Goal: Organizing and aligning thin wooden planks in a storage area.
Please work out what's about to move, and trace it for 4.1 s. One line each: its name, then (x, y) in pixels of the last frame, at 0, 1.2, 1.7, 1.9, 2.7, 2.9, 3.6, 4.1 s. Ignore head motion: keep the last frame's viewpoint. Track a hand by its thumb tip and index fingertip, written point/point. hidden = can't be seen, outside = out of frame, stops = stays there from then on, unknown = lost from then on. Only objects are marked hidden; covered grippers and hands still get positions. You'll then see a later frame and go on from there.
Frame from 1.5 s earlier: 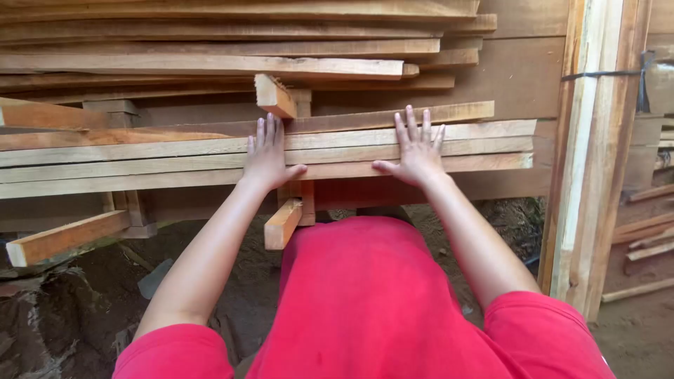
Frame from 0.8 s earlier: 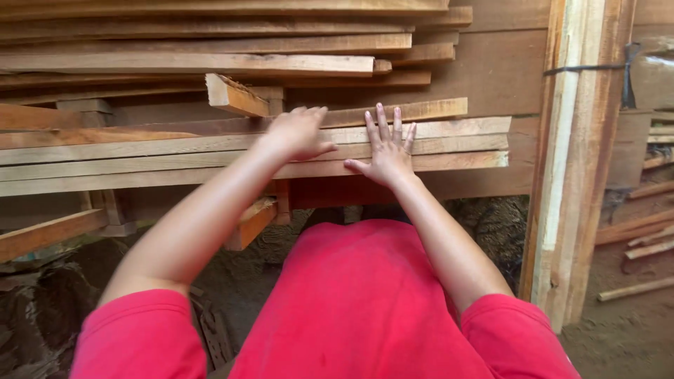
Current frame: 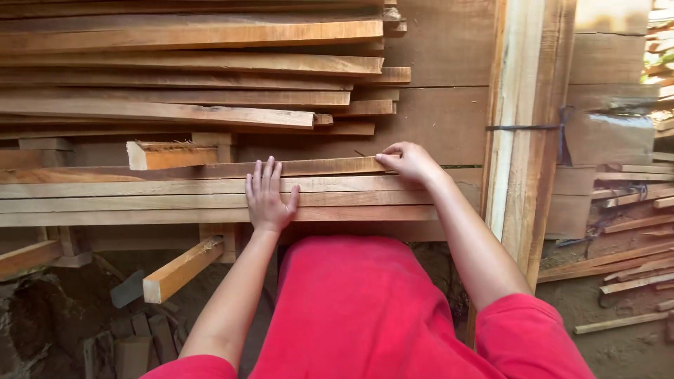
dark brown wooden plank: (242, 169) (250, 180) (245, 182) (242, 185) (241, 174) (237, 171) (242, 174) (248, 167)
orange-brown wooden plank: (74, 175) (245, 172) (239, 174) (239, 177) (238, 166) (98, 158) (91, 162) (98, 149)
right hand: (379, 161)/(384, 158) (351, 165)/(357, 172) (350, 168)/(359, 175) (349, 171)/(357, 179) (340, 161)/(350, 169) (318, 164)/(335, 172) (311, 157)/(331, 170) (328, 142)/(343, 164)

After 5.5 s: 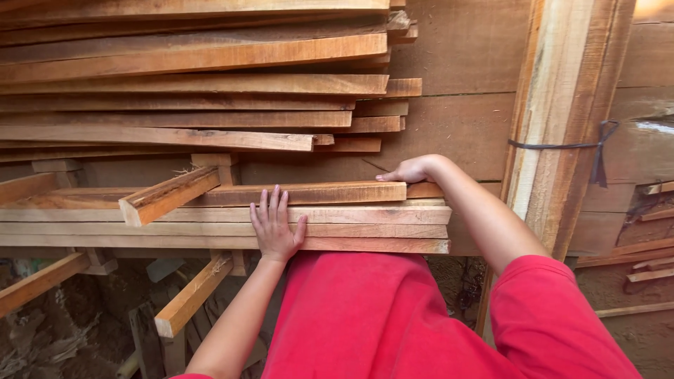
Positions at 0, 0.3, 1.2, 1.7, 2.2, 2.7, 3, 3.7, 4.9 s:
dark brown wooden plank: (247, 196) (247, 195) (252, 199) (252, 199) (246, 205) (242, 203) (242, 203) (242, 203) (282, 196)
orange-brown wooden plank: (95, 199) (88, 196) (90, 212) (89, 210) (90, 215) (87, 208) (85, 207) stops
left hand: (306, 217)/(287, 193) (304, 216)/(290, 191) (305, 216)/(289, 191) (306, 214)/(288, 190) (312, 205)/(300, 188) (315, 204)/(299, 183) (295, 206)/(271, 186) (292, 205)/(273, 186) (294, 206)/(278, 185)
right hand: (379, 178)/(396, 184) (396, 176)/(414, 183) (461, 154)/(437, 165) (448, 162)/(431, 167) (443, 159)/(429, 170) (429, 161)/(411, 174) (416, 168)/(409, 180) (407, 168)/(407, 163) (424, 193)/(421, 181)

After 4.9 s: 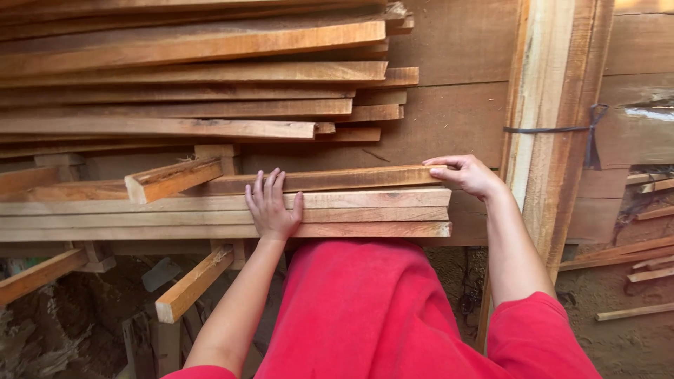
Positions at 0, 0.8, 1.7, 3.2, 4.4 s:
pale yellowish wooden plank: hidden hidden hidden (413, 185) (439, 184)
right hand: (431, 175)/(428, 165) (452, 122)/(428, 139) (453, 165)/(427, 174) (429, 181)/(425, 173) (451, 183)/(441, 175)

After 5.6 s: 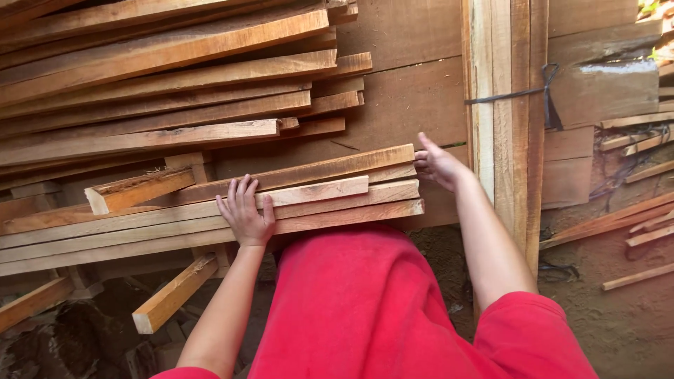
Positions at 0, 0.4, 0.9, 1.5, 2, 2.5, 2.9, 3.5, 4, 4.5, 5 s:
pale wooden plank: (190, 212) (190, 212) (190, 211) (187, 210) (202, 208) stops
left hand: (269, 196)/(259, 181) (293, 207)/(268, 183) (292, 203)/(270, 182) (290, 202)/(274, 186) (324, 195)/(308, 181) (330, 195)/(316, 179) (307, 190)/(281, 164) (262, 187)/(245, 171) (262, 185)/(245, 169) (277, 189)/(263, 175) (276, 185)/(264, 174)
right hand: (426, 131)/(412, 155) (406, 120)/(385, 137) (443, 124)/(415, 129) (412, 124)/(390, 137) (404, 135)/(385, 135) (409, 124)/(387, 134) (414, 120)/(389, 140) (399, 122)/(390, 141) (418, 139)/(417, 144) (398, 179)/(390, 176) (395, 180)/(387, 172)

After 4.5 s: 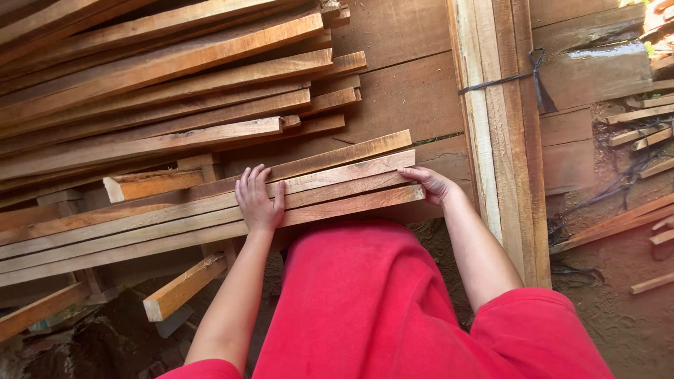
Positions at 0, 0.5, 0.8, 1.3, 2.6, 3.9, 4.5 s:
pale wooden plank: hidden hidden hidden (424, 166) hidden (413, 166) (404, 170)
left hand: (284, 183)/(270, 170) (283, 179)/(271, 169) (289, 179)/(272, 165) (304, 181)/(286, 161) (315, 185)/(301, 170) stops
right hand: (400, 171)/(394, 171) (398, 173)/(390, 167) (399, 173)/(391, 164) (421, 174)/(416, 171) (410, 125)/(404, 131) (422, 119)/(402, 133) (422, 120)/(408, 135)

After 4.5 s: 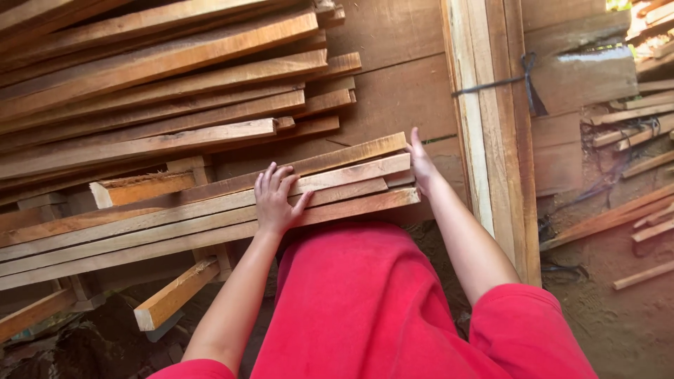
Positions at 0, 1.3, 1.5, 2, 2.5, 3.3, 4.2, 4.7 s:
right hand: (418, 130)/(403, 143) (415, 156)/(399, 160) (430, 122)/(397, 140) (421, 124)/(394, 138) (417, 114)/(392, 139) (425, 152)/(426, 155) (386, 185)/(394, 182) (369, 193)/(384, 178)

